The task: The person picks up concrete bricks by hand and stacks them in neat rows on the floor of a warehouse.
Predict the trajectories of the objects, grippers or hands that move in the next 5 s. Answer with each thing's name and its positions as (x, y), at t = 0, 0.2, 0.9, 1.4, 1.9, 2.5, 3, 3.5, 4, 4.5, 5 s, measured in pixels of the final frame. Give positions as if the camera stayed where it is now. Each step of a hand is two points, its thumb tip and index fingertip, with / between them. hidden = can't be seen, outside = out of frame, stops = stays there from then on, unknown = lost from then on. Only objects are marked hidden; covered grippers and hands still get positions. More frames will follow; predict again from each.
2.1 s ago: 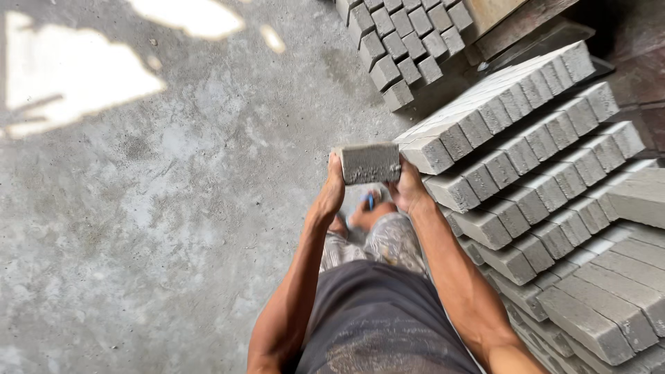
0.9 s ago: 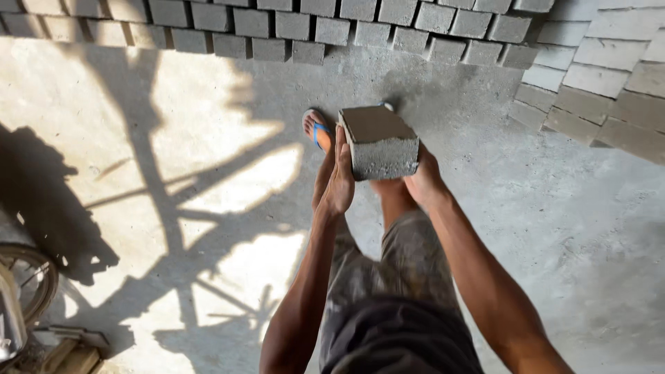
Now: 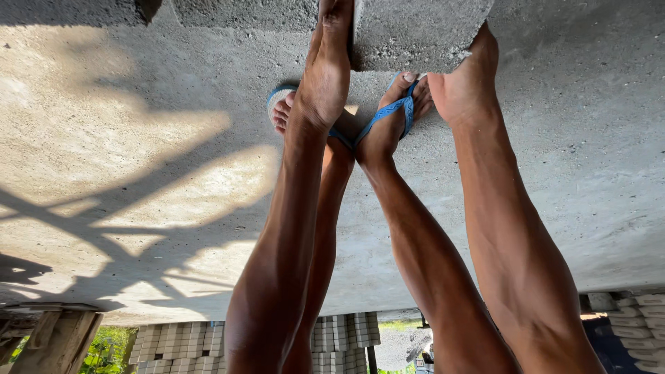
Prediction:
gray concrete brick: (416, 33) (424, 31) (418, 32) outside stops
left hand: (352, 17)/outside (324, 15)/outside (345, 18)/(359, 21) (329, 54)/(323, 23) outside unknown
right hand: (431, 48)/(443, 16) (433, 48)/(441, 15) (478, 18)/outside (467, 30)/(457, 21) outside unknown

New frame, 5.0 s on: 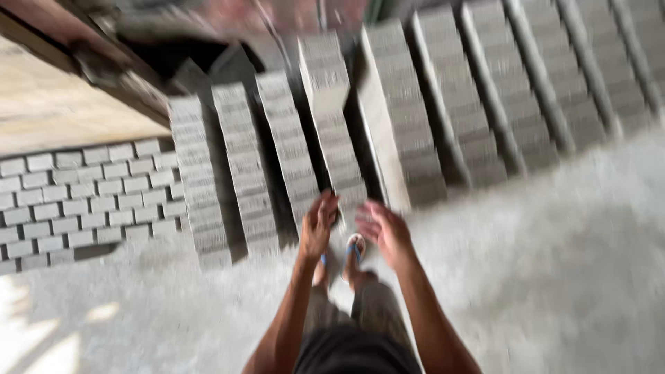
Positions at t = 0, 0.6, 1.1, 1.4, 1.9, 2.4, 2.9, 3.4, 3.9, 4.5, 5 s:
gray concrete brick: (328, 85) (328, 85) (331, 85) (316, 134) (215, 282) outside outside outside (87, 259) (88, 256) (92, 250)
left hand: (321, 203)/(331, 192) (301, 86)/(305, 102) (311, 85)/(318, 105) (296, 145)/(295, 147) (203, 300)/(211, 289) outside outside outside/(9, 289) (96, 266)/(102, 259) (101, 265)/(106, 257) (110, 288)/(103, 293)
right hand: (373, 208)/(368, 201) (361, 87)/(361, 94) (359, 97)/(361, 101) (334, 138)/(329, 129) (255, 250)/(239, 246) (110, 358)/(98, 354) outside (25, 280)/(30, 274) (122, 255)/(119, 257) (119, 253)/(118, 254) (125, 256)/(136, 256)

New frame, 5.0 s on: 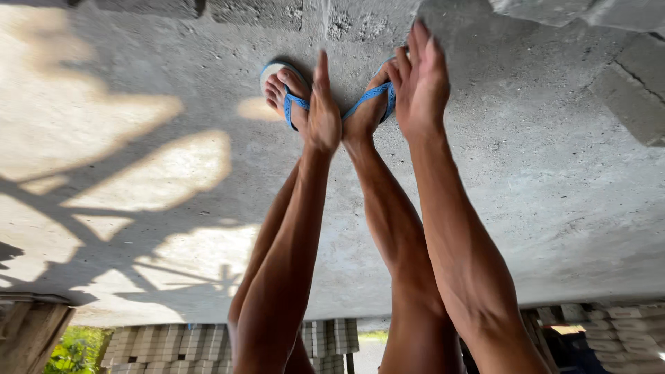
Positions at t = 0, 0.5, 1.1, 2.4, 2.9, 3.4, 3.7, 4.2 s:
right hand: (438, 39)/(420, 21) outside unknown

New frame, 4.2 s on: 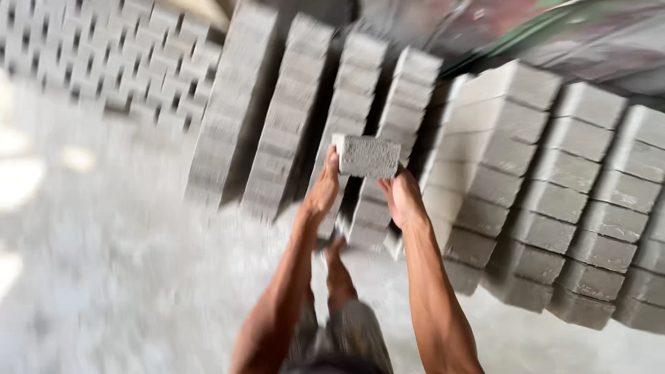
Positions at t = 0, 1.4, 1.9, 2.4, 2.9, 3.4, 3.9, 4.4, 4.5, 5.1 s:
gray concrete brick: (368, 157) outside outside (110, 124) (129, 124) (127, 123) stops
left hand: (337, 155)/(334, 148) outside outside (104, 127)/(119, 126) (125, 131)/(132, 123) (126, 131)/(134, 125) (57, 183)/(68, 174) outside outside (111, 300)/(135, 290)
right hand: (391, 166)/(384, 155) outside outside/(12, 127) (131, 138)/(132, 134) (153, 146)/(157, 137) (155, 145)/(159, 138) (74, 173)/(87, 171) outside outside outside

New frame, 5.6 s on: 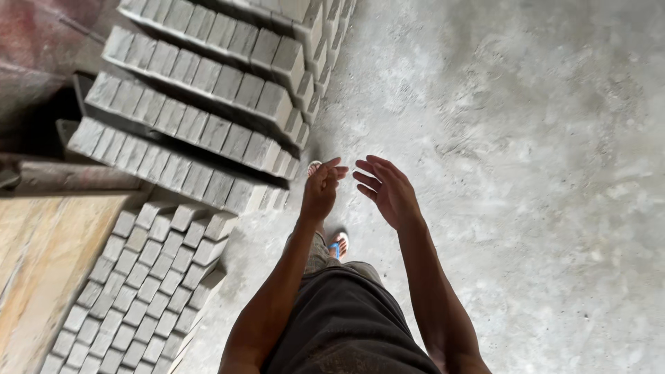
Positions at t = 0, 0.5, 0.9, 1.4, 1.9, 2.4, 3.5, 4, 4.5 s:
gray concrete brick: hidden outside outside outside outside (314, 21) (276, 288) (187, 356) (208, 291)
left hand: (334, 170)/(341, 160) (310, 35)/(316, 34) (280, 3)/(289, 9) (278, 11)/(284, 25) outside/(279, 9) (299, 35)/(302, 51) (266, 325)/(273, 313) outside/(177, 365) (211, 302)/(212, 303)
right hand: (374, 165)/(368, 157) (367, 16)/(357, 19) outside outside outside (303, 8)/(307, 21) (255, 271)/(262, 274) (175, 340)/(195, 316) (217, 271)/(217, 271)

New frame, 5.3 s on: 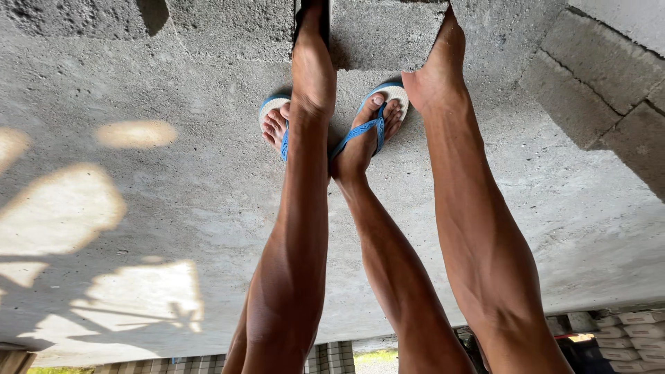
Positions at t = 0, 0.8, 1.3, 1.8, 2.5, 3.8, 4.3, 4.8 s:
gray concrete brick: (384, 34) (401, 21) (401, 21) (401, 21) (401, 21) hidden hidden hidden
right hand: (408, 19)/(409, 10) outside unknown

